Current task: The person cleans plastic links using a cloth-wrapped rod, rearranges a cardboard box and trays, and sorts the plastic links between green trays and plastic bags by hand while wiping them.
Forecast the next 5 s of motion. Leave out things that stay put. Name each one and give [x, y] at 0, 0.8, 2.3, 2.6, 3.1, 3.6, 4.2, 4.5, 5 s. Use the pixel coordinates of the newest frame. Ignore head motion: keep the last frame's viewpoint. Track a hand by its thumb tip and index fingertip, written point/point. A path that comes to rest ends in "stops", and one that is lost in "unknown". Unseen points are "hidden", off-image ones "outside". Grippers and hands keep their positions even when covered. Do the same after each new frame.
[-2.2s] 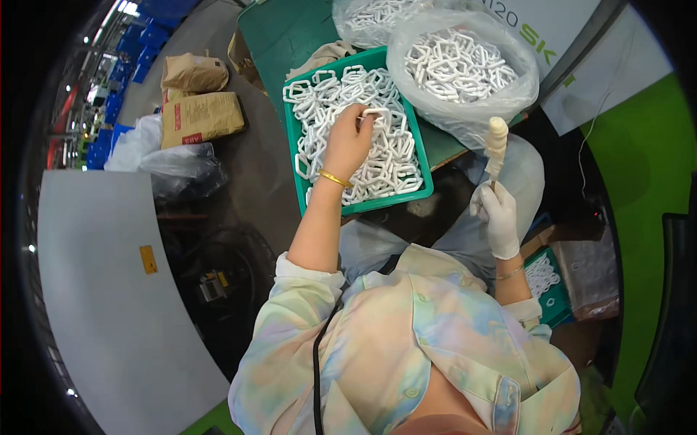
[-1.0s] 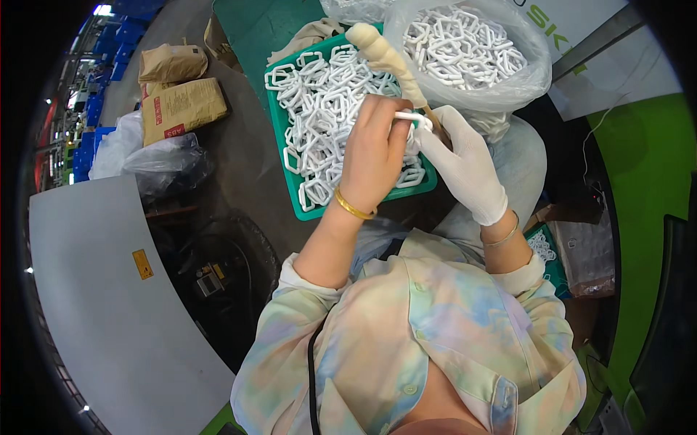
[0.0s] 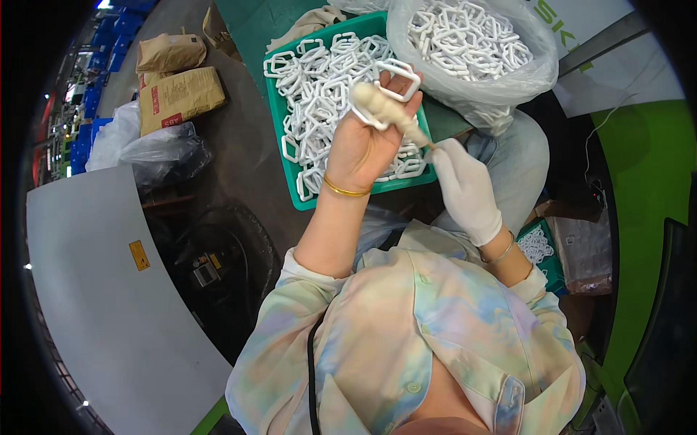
cloth-wrapped rod: [399, 117] [553, 100] [424, 106] [422, 75] [434, 105] [503, 87] [535, 111] [506, 108] [480, 109]
bunch of white plastic links: hidden hidden [388, 113] [416, 129] [383, 97] [421, 54] hidden hidden hidden
left hand: [372, 86]/[391, 73] [428, 27]/outside [392, 96]/[409, 88] [418, 104]/[433, 97] [378, 89]/[395, 77] [421, 36]/[438, 36] [372, 95]/[378, 76] [378, 98]/[386, 86] [362, 88]/[366, 76]
right hand: [442, 151]/[437, 153] [548, 145]/[531, 142] [448, 147]/[443, 144] [442, 128]/[447, 119] [457, 150]/[449, 155] [507, 138]/[494, 138] [532, 155]/[517, 155] [510, 155]/[496, 155] [490, 157]/[478, 159]

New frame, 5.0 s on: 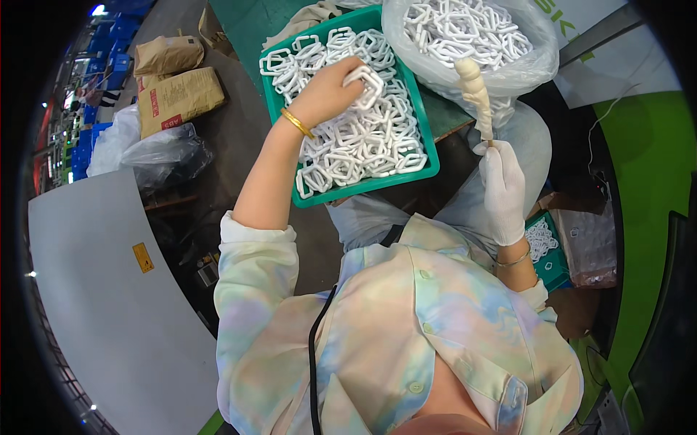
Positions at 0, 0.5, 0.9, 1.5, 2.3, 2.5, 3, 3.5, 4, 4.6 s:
cloth-wrapped rod: [479, 101] [467, 112] [446, 110] [454, 68] [464, 76] [422, 71] [489, 57] [438, 89] [485, 79] [564, 91]
bunch of white plastic links: [365, 87] [378, 99] [375, 92] [428, 111] [403, 104] [409, 111] [416, 103] [400, 99] [407, 80] hidden
left hand: [359, 84]/[362, 71] [370, 98]/[375, 92] [375, 100]/[378, 87] [420, 108]/[423, 87] [406, 91]/[428, 85] [415, 92]/[434, 82] [419, 90]/[438, 78] [392, 85]/[413, 70] [407, 71]/[422, 52] outside
right hand: [491, 150]/[478, 152] [481, 157]/[469, 157] [463, 152]/[451, 145] [443, 134]/[446, 121] [466, 128]/[465, 119] [438, 124]/[441, 110] [459, 114]/[471, 105] [466, 131]/[462, 129] [500, 130]/[491, 128] [559, 135]/[545, 132]

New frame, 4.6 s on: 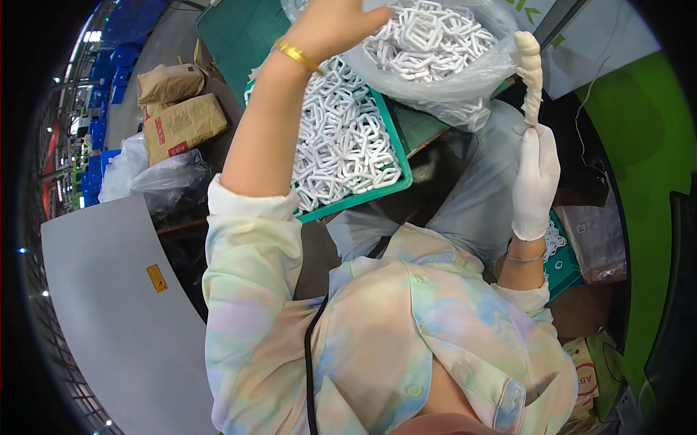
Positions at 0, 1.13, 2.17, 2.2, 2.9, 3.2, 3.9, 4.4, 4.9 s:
cloth-wrapped rod: [533, 83] [539, 97] [487, 90] [487, 90] [466, 99] [384, 120] [384, 89] [386, 142] [388, 79]
bunch of white plastic links: hidden hidden hidden hidden [343, 126] [354, 117] [390, 135] [355, 111] [378, 132]
left hand: [386, 10]/outside [415, 42]/[416, 22] [383, 163]/[383, 140] [383, 162]/[382, 140] [337, 128]/[340, 115] [346, 126]/[352, 107] [385, 135]/[386, 114] [365, 106]/[377, 98] [384, 112]/[407, 99]
right hand: [532, 130]/[518, 130] [537, 141]/[522, 143] [494, 137]/[482, 140] [493, 137]/[481, 140] [477, 144]/[465, 143] [413, 158]/[405, 158] [392, 154]/[405, 138] [428, 162]/[423, 161] [406, 132]/[408, 119]

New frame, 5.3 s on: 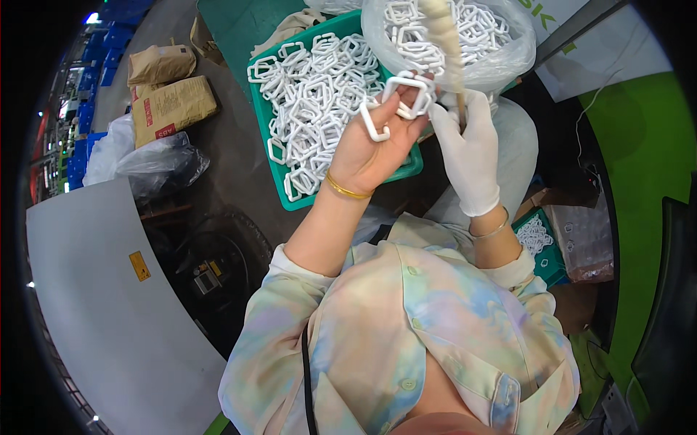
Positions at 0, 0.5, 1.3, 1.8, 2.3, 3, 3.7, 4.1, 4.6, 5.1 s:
cloth-wrapped rod: [450, 46] [463, 64] [522, 82] [502, 77] [500, 80] [406, 95] [403, 71] [421, 90] [474, 46] [412, 84]
bunch of white plastic links: [399, 103] [379, 89] hidden hidden hidden hidden hidden hidden hidden hidden
bunch of white plastic links: hidden hidden hidden hidden [377, 116] [356, 92] [393, 109] [374, 103] [393, 108] [379, 104]
left hand: [392, 93]/[413, 76] [371, 76]/[392, 58] [373, 133]/[376, 117] [379, 145]/[385, 132] [370, 118]/[373, 108] [352, 100]/[355, 83] [385, 104]/[395, 92] [376, 83]/[395, 77] [398, 96]/[407, 81] [381, 90]/[391, 73]
right hand: [431, 112]/[440, 103] [477, 113]/[466, 118] [526, 124]/[510, 126] [509, 121]/[494, 125] [508, 124]/[494, 127] [425, 139]/[418, 139] [421, 126]/[427, 125] [443, 134]/[441, 133] [444, 106]/[449, 98] [444, 123]/[441, 125]

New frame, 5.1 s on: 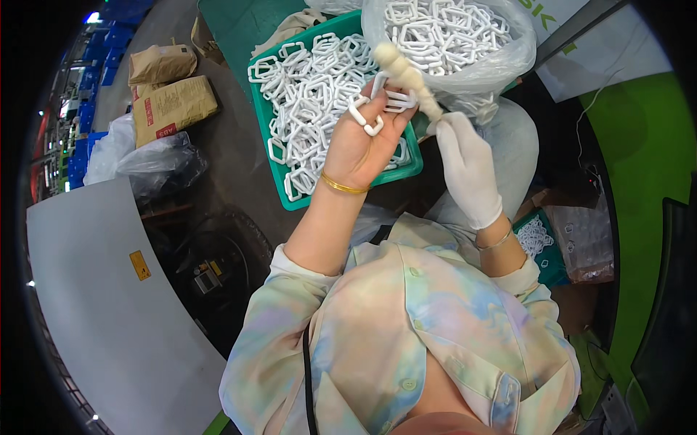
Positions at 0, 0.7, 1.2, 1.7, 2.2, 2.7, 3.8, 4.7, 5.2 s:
cloth-wrapped rod: [414, 84] [468, 63] [545, 74] [537, 77] [539, 81] [527, 77] [449, 85] [422, 72] [424, 65]
bunch of white plastic links: [381, 103] [385, 89] [425, 8] hidden hidden hidden hidden hidden hidden
bunch of white plastic links: hidden hidden hidden hidden [370, 86] [383, 101] [370, 94] [414, 117] [410, 108]
left hand: [383, 90]/[393, 73] [378, 80]/[397, 56] [433, 7]/outside [378, 76]/[377, 58] [368, 96]/[367, 90] [376, 115]/[378, 111] [364, 106]/[366, 90] [410, 113]/[410, 100] [415, 93]/[438, 88]
right hand: [446, 123]/[443, 125] [481, 113]/[470, 119] [541, 120]/[524, 123] [534, 122]/[517, 125] [534, 125]/[517, 127] [525, 123]/[510, 126] [464, 132]/[452, 134] [435, 128]/[431, 125] [428, 122]/[435, 113]

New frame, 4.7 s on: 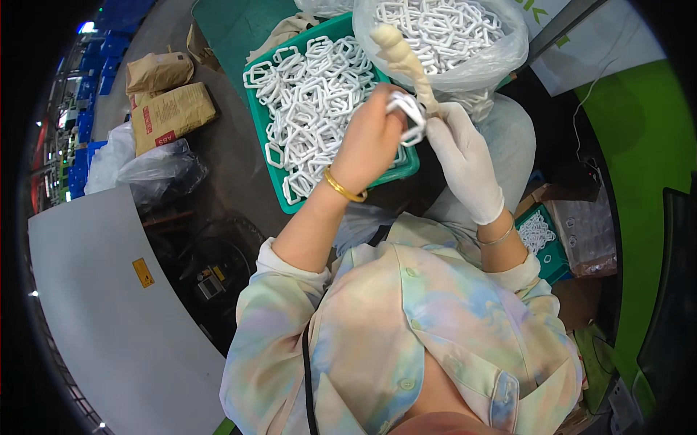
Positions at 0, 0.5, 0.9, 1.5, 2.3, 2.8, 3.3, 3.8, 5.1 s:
cloth-wrapped rod: [414, 71] [415, 64] [400, 64] [389, 108] [536, 64] [514, 66] [501, 67] [413, 95] [441, 89]
bunch of white plastic links: [407, 116] [402, 107] [405, 105] [381, 85] hidden hidden hidden hidden hidden
bunch of white plastic links: hidden hidden hidden hidden hidden hidden [357, 118] [379, 94] [396, 99]
left hand: [403, 112]/[404, 99] [408, 93]/[430, 86] [404, 94]/[426, 79] [374, 80]/[395, 62] outside [359, 165]/[365, 139] [352, 121]/[355, 111] [367, 100]/[374, 81] [402, 87]/[418, 83]
right hand: [429, 127]/[425, 124] [421, 121]/[428, 112] [418, 117]/[430, 102] [429, 140]/[425, 144] [536, 112]/[518, 118] [520, 112]/[506, 120] [507, 115]/[495, 121] [441, 136]/[432, 141] [446, 138]/[445, 132]

